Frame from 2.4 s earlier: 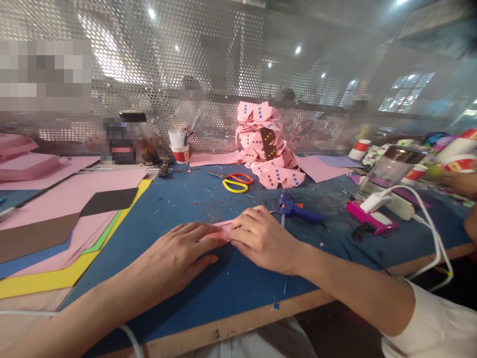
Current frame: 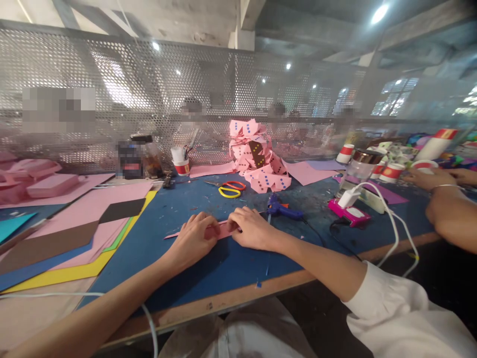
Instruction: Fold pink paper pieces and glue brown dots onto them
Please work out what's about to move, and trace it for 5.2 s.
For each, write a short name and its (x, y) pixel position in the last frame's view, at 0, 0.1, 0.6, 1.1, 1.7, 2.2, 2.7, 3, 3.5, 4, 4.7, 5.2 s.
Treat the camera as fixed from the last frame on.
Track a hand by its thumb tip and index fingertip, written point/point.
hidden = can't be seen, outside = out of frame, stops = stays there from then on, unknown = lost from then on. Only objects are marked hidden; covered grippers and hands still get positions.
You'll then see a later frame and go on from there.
folded pink paper piece: (224, 229) (224, 229) (223, 230) (222, 231) (221, 230) (217, 228) (217, 228) (218, 229) (219, 227) (219, 224) (220, 224) (222, 203)
left hand: (210, 236)/(218, 234) (209, 238)/(218, 235) (203, 240)/(217, 234) (203, 237)/(215, 233) (212, 223)/(217, 222) (206, 220)/(213, 222) (209, 224)/(215, 222) (208, 225)/(214, 222) (209, 225)/(216, 222) (208, 221)/(214, 220) (206, 219)/(213, 218) (192, 198)/(187, 190)
right hand: (236, 231)/(232, 231) (237, 231)/(232, 231) (241, 229)/(232, 230) (240, 222)/(232, 226) (234, 219)/(235, 220) (230, 215)/(230, 216) (231, 214)/(230, 216) (231, 215)/(229, 216) (231, 214)/(229, 214) (233, 211)/(231, 213) (238, 209)/(235, 210) (247, 196)/(243, 196)

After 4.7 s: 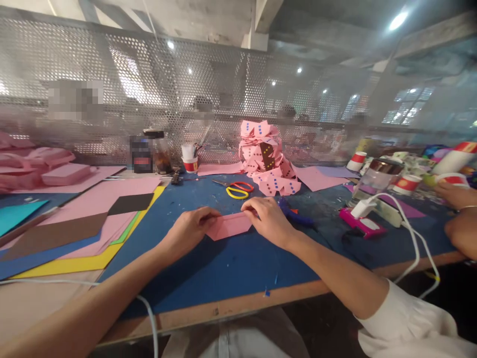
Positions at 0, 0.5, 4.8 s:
folded pink paper piece: (229, 226) (232, 205) (228, 213)
left hand: (215, 219)/(221, 219) (202, 197)/(197, 188) unknown
right hand: (248, 212)/(244, 213) (258, 199)/(254, 199) (251, 206)/(248, 205)

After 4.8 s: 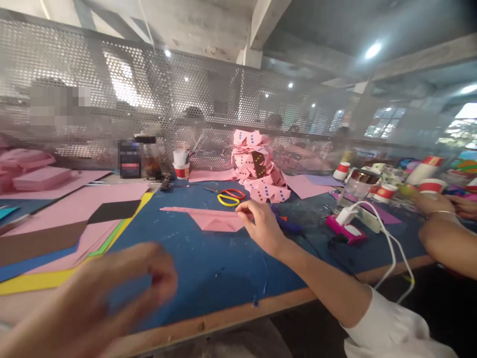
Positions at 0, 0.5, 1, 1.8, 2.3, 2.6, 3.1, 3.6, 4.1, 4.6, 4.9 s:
folded pink paper piece: (216, 220) (211, 221) (209, 226) (197, 226) (191, 216) (189, 215) (182, 204) (187, 207) (179, 196) (185, 198) (188, 201)
red and yellow scissors: (227, 196) (227, 196) (227, 196) (227, 196) (227, 196) (225, 200) (237, 194) (228, 211) (229, 228) (230, 238) (229, 238)
right hand: (240, 213)/(237, 212) (238, 215)/(234, 214) (235, 216)/(231, 215) (230, 196)/(228, 194) (225, 198)/(225, 194) (224, 198)/(226, 193) (234, 200)/(242, 205) (222, 221)/(227, 222) (231, 237)/(232, 235) (229, 241)/(238, 241) (228, 244)/(237, 243)

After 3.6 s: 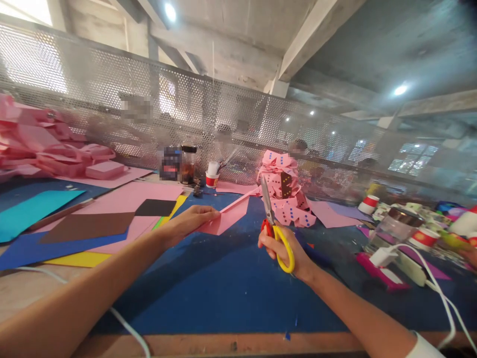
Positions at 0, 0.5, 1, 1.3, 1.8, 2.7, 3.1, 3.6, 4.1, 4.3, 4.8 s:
folded pink paper piece: (227, 216) (225, 205) (230, 208) (232, 211) (226, 202) (232, 212) stops
red and yellow scissors: (273, 228) (269, 245) (269, 255) stops
left hand: (223, 213)/(218, 222) (222, 206)/(219, 211) (227, 211)/(223, 214) (227, 213)/(225, 216) (223, 206)/(221, 209) (226, 214)/(224, 218) stops
right hand: (260, 237)/(264, 238) (264, 254)/(265, 253) (262, 258)/(271, 260) stops

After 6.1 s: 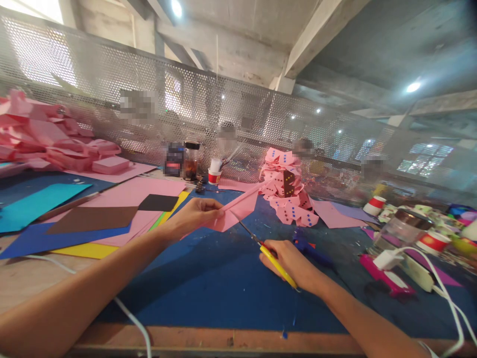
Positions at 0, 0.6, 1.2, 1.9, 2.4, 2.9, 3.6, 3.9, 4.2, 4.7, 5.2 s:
folded pink paper piece: (235, 211) (235, 211) (235, 208) (230, 205) (238, 222) (240, 243) (238, 256) stops
red and yellow scissors: (267, 252) (266, 251) (267, 252) (268, 227) (265, 218) stops
left hand: (228, 213)/(226, 217) (229, 214)/(226, 218) (227, 212)/(224, 216) (224, 206)/(222, 211) (228, 223)/(231, 222) (235, 239)/(238, 241) (236, 250)/(237, 247) (231, 249)/(235, 248) (231, 249)/(238, 249) (233, 251)/(240, 260) (238, 253)/(238, 261)
right hand: (265, 256)/(273, 266) (264, 256)/(270, 263) (264, 258)/(270, 261) (266, 228)/(272, 228) (271, 212)/(270, 212) (257, 262)/(253, 254) (253, 268)/(257, 263) (253, 263)/(255, 264) (253, 262)/(253, 264) (251, 258)/(254, 263) (252, 257)/(257, 263)

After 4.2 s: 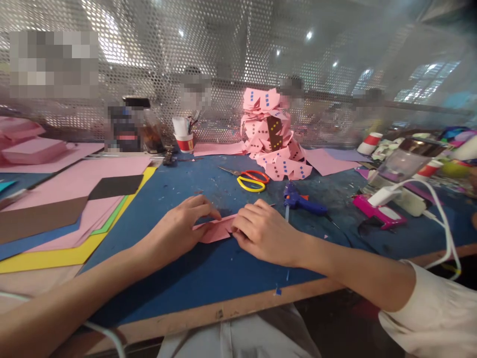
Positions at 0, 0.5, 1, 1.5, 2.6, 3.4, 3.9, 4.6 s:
left hand: (211, 223)/(220, 220) (212, 224)/(224, 231) (219, 225)/(221, 233) (219, 223)/(225, 228) stops

